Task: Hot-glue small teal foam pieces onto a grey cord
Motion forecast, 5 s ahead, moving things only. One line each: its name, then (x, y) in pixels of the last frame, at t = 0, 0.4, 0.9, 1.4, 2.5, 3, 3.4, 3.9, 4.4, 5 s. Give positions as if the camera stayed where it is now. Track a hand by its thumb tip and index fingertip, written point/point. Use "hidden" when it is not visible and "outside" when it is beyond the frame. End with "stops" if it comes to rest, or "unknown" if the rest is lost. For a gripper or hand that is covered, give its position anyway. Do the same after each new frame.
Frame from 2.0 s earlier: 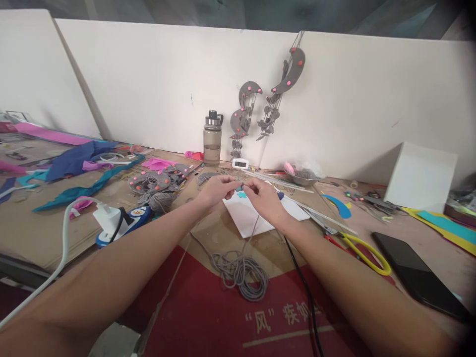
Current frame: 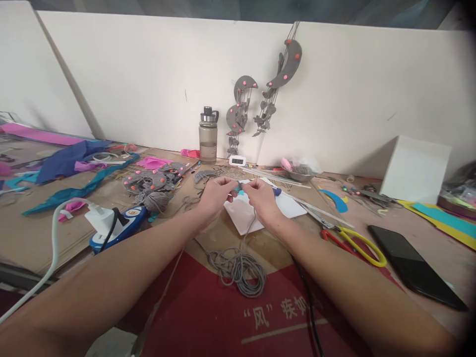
small teal foam piece: (239, 186) (237, 188) (240, 189) (235, 186) (206, 170) (204, 170) (207, 168) (212, 167) stops
grey cord bundle: (241, 271) (241, 270) (241, 270) (241, 271) (246, 248) (241, 234) (243, 247) stops
blue hot glue gun: (277, 191) (277, 191) (277, 191) (277, 191) (277, 191) (277, 191) (277, 191) (268, 188) (276, 179) (244, 164)
left hand: (239, 184)/(238, 187) (239, 184)/(238, 188) (242, 185)/(240, 188) (235, 181)/(234, 186) (206, 167)/(202, 171) (204, 166)/(200, 169) (206, 165)/(203, 169) (212, 165)/(210, 169) stops
right hand: (244, 185)/(245, 189) (241, 185)/(246, 190) (243, 186)/(243, 188) (242, 185)/(241, 185) (228, 176)/(225, 185) (263, 116)/(252, 131) (247, 255)/(252, 262) (263, 193)/(271, 200) (272, 188)/(274, 187) (237, 176)/(238, 174)

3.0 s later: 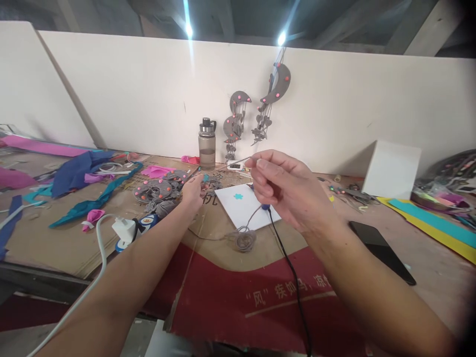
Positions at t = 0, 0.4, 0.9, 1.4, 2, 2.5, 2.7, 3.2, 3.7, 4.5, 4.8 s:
small teal foam piece: (206, 178) (209, 177) (213, 177) (218, 180) (216, 179) stops
blue hot glue gun: (265, 205) (265, 205) (263, 193) (270, 184) (242, 177) (238, 181) stops
left hand: (206, 176)/(202, 178) (209, 175)/(206, 178) (213, 175)/(211, 178) (217, 178)/(215, 181) (216, 175)/(213, 179) stops
right hand: (256, 160)/(248, 166) (247, 253)/(252, 257) (259, 197)/(266, 203) (266, 192)/(269, 191) (236, 186)/(237, 184) (233, 193)/(234, 193) stops

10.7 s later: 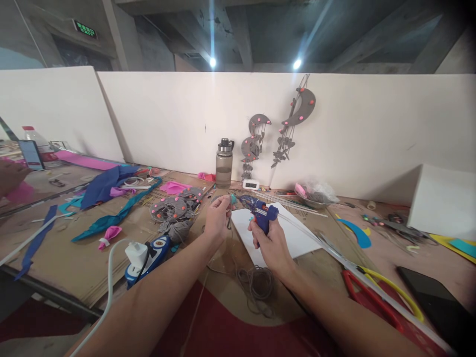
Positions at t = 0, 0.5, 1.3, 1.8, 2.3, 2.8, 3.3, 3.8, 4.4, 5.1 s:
small teal foam piece: (233, 198) (235, 201) (250, 210) (251, 208) (253, 211) (256, 214) (254, 217) stops
blue hot glue gun: (261, 210) (275, 211) (287, 221) stops
left hand: (231, 196)/(231, 200) (234, 197)/(232, 202) (247, 210)/(249, 209) (250, 205)/(248, 210) (253, 208)/(250, 212) (256, 208)/(254, 214) (254, 213)/(252, 218) (257, 216)/(256, 216) (257, 216)/(254, 219) (256, 218)/(253, 220)
right hand: (254, 222)/(253, 220) (273, 215)/(276, 224) (252, 213)/(257, 211) (255, 211)/(257, 218) (258, 210)/(260, 211) (260, 211)/(260, 213) (258, 214)/(258, 216) (259, 215)/(260, 218) (257, 217)/(256, 218) (257, 218)/(256, 219)

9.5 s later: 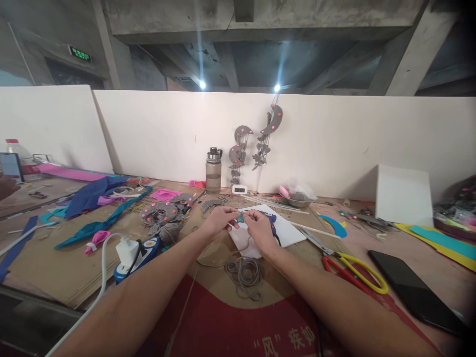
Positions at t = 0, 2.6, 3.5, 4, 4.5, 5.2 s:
small teal foam piece: (241, 217) (223, 203) (211, 200) (217, 196) (242, 203) (245, 205)
grey cord bundle: (245, 273) (249, 270) (291, 280) (267, 289) (259, 297) (258, 294)
left hand: (245, 214)/(241, 218) (223, 201)/(222, 204) (211, 198)/(208, 201) (218, 193)/(216, 196) (239, 203)/(239, 204) (244, 208)/(242, 208)
right hand: (243, 214)/(243, 218) (239, 215)/(240, 218) (328, 157)/(307, 156) (240, 227)/(240, 231) (241, 207)/(243, 205) (247, 203)/(247, 206)

